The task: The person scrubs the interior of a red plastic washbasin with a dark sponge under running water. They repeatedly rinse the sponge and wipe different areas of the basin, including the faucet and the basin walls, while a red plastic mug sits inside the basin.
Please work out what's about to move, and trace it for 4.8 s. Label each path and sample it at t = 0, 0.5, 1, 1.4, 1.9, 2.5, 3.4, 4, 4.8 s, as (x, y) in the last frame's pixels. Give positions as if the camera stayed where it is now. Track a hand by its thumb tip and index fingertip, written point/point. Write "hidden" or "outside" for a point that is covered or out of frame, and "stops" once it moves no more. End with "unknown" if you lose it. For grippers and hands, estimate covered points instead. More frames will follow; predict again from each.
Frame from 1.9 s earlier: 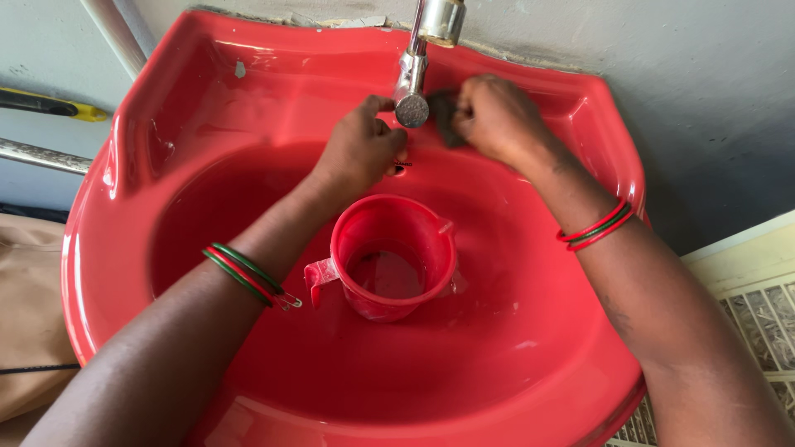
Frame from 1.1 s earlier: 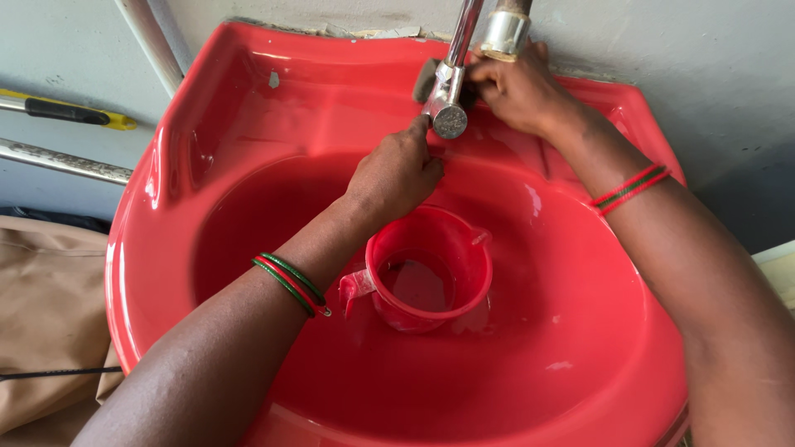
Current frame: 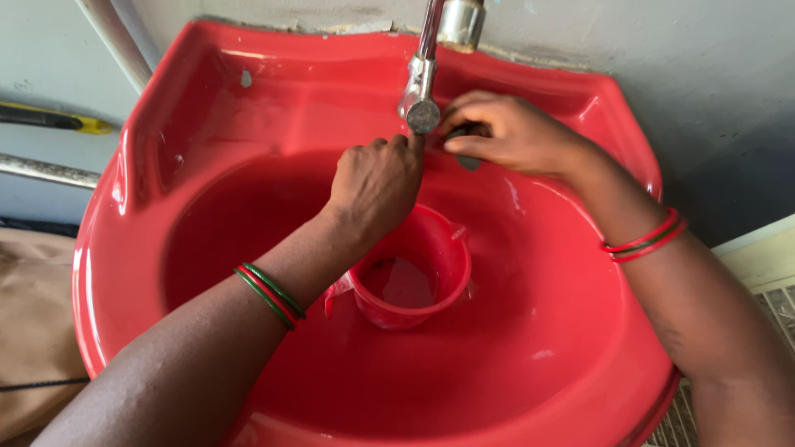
dark scouring sponge: (467, 145) (462, 118) (472, 123) (498, 152) (511, 123) (521, 130) (525, 134) (528, 137) (527, 125)
left hand: (400, 170)/(406, 136) (441, 185)/(463, 132) (450, 169)/(454, 111) (473, 177)/(474, 166) (495, 130)/(492, 117) (511, 116)/(498, 112) (486, 117)/(471, 109) (509, 146)/(499, 127) (504, 119)/(505, 111)
right hand: (457, 151)/(446, 135) (465, 133)/(462, 124) (476, 124)/(462, 113) (518, 157)/(498, 143) (523, 132)/(512, 124) (527, 132)/(520, 125) (497, 125)/(496, 116) (534, 147)/(528, 142) (543, 119)/(526, 117)

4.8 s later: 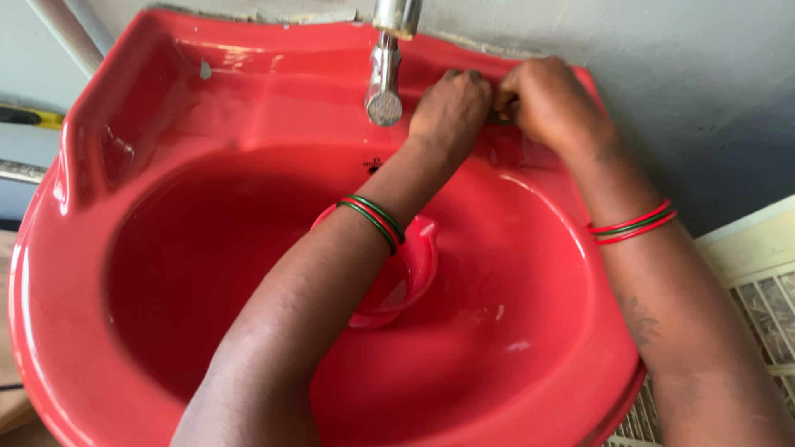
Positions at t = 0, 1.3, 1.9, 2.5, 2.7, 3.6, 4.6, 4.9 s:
dark scouring sponge: (499, 114) (508, 148) (400, 180) (493, 238) (410, 185) (333, 192) (406, 189) (364, 185)
red plastic mug: (393, 273) (393, 273) (393, 273) (367, 262) (371, 267) (372, 273) stops
left hand: (476, 108)/(477, 100) (486, 139)/(486, 140) (362, 189)/(367, 192) (317, 230)/(327, 237) (322, 223)/(347, 215) (347, 212)/(326, 208) (361, 186)/(360, 186) (337, 179)/(384, 174)
right hand: (515, 108)/(497, 106) (527, 149)/(515, 138) (433, 179)/(430, 184) (514, 235)/(496, 237) (439, 192)/(423, 188) (370, 179)/(370, 186) (420, 183)/(412, 180) (387, 176)/(386, 158)

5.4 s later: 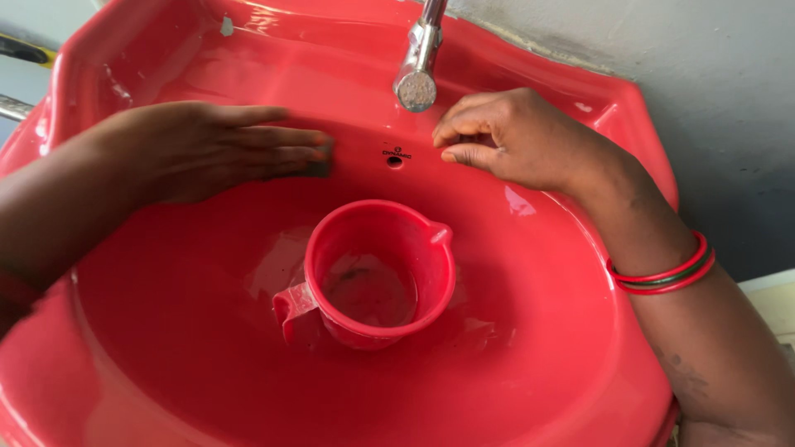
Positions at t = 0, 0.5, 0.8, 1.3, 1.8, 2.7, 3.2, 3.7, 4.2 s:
dark scouring sponge: (317, 161) (341, 169) (399, 175) (304, 143) (437, 185) (314, 167) (440, 189) (272, 140) (384, 158)
left hand: (246, 162)/(327, 169) (289, 168)/(367, 182) (338, 172)/(408, 189) (245, 166)/(312, 154) (375, 179)/(442, 193) (256, 175)/(336, 174) (376, 181)/(443, 194) (211, 193)/(270, 139) (323, 169)/(389, 156)
right hand: (450, 160)/(442, 148) (452, 157)/(445, 148) (443, 183)/(446, 178) (462, 171)/(456, 161) (460, 166)/(460, 169) (460, 166)/(458, 166) (453, 167)/(459, 169) (457, 161)/(458, 163) (458, 168)/(458, 165)

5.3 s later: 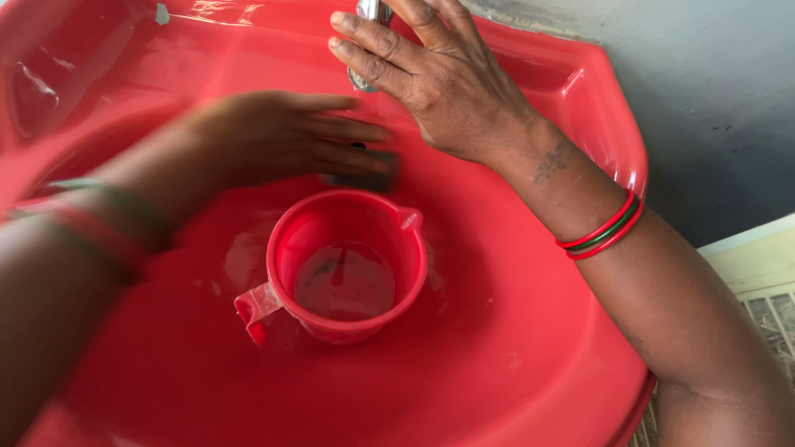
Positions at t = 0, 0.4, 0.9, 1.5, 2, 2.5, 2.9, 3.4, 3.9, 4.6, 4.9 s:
dark scouring sponge: (365, 169) (279, 164) (416, 193) (369, 172) (280, 140) (354, 166) (369, 172) (278, 150) (313, 162) (305, 153) (277, 147)
left hand: (309, 164)/(387, 177) (215, 161)/(302, 169) (342, 179)/(405, 193) (305, 159)/(380, 173) (193, 153)/(238, 138) (285, 160)/(352, 159) (309, 159)/(384, 160) (189, 146)/(238, 143) (256, 145)/(269, 143) (262, 146)/(261, 149) (300, 145)/(295, 140)
right hand: (380, 74)/(346, 49) (395, 71)/(349, 53) (387, 90)/(343, 55) (388, 83)/(344, 62) (390, 78)/(345, 62) (391, 85)/(339, 63) (392, 79)/(340, 62) (397, 79)/(343, 64) (397, 83)/(344, 65) (398, 95)/(339, 62) (391, 102)/(340, 64)

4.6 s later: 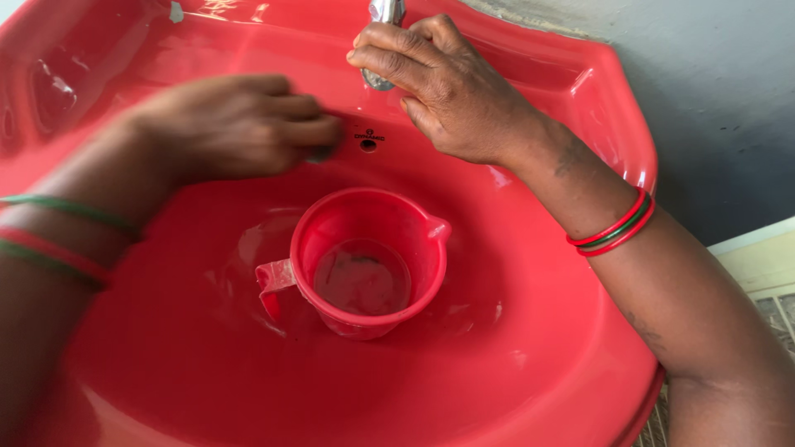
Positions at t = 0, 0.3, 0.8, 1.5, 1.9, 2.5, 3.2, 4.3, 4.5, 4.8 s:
dark scouring sponge: (318, 151) (291, 145) (246, 134) (198, 225) (199, 197) (200, 158) (367, 146) (426, 206) (507, 308) (435, 215)
red plastic mug: (368, 262) (368, 262) (368, 262) (368, 262) (368, 262) (368, 262) (368, 262) (305, 238) (310, 241) (315, 235)
left hand: (276, 143)/(275, 146) (313, 143)/(309, 138) (207, 135)/(217, 136) (204, 222)/(213, 199) (267, 183)/(269, 184) (186, 148)/(205, 143) (353, 139)/(339, 117) (259, 179)/(265, 176) (274, 176)/(283, 169) (273, 177)/(284, 173)
right hand: (411, 95)/(355, 62) (404, 101)/(355, 63) (410, 109)/(353, 65) (409, 111)/(353, 64) (404, 115)/(351, 65) (407, 110)/(355, 68) (380, 128)/(372, 113) (447, 217)/(441, 214) (502, 292)/(498, 298) (464, 233)/(441, 227)

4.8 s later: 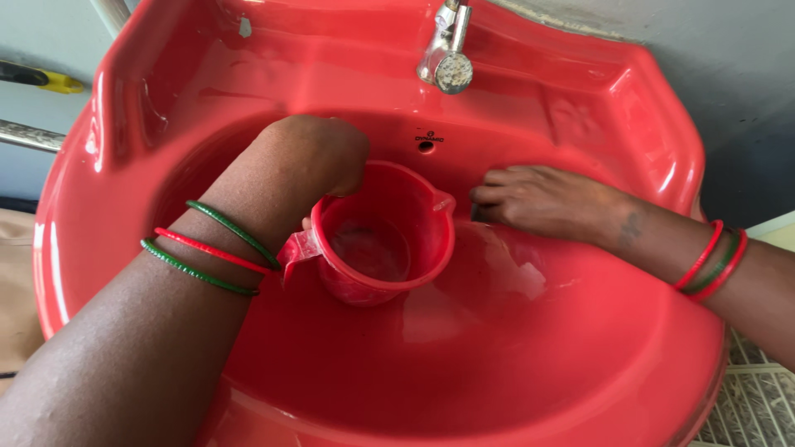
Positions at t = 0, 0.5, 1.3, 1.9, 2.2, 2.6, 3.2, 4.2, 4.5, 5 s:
dark scouring sponge: (482, 211) (555, 234) (534, 183) (362, 405) (551, 347) (557, 273) (479, 388) (548, 195) (553, 218) (561, 347)
left hand: (330, 180)/(336, 176) (364, 181)/(359, 168) (387, 183)/(375, 165) (386, 177)/(380, 161) (383, 177)/(381, 158) (379, 175)/(376, 158) (390, 172)/(376, 164) (382, 183)/(378, 176) stops
right hand: (512, 226)/(488, 222) (556, 240)/(557, 254) (577, 203)/(552, 199) (382, 414)/(376, 399) (559, 344)/(541, 349) (566, 283)/(549, 277) (508, 392)/(480, 382) (575, 208)/(562, 209) (575, 224)/(563, 233) (554, 338)/(559, 339)

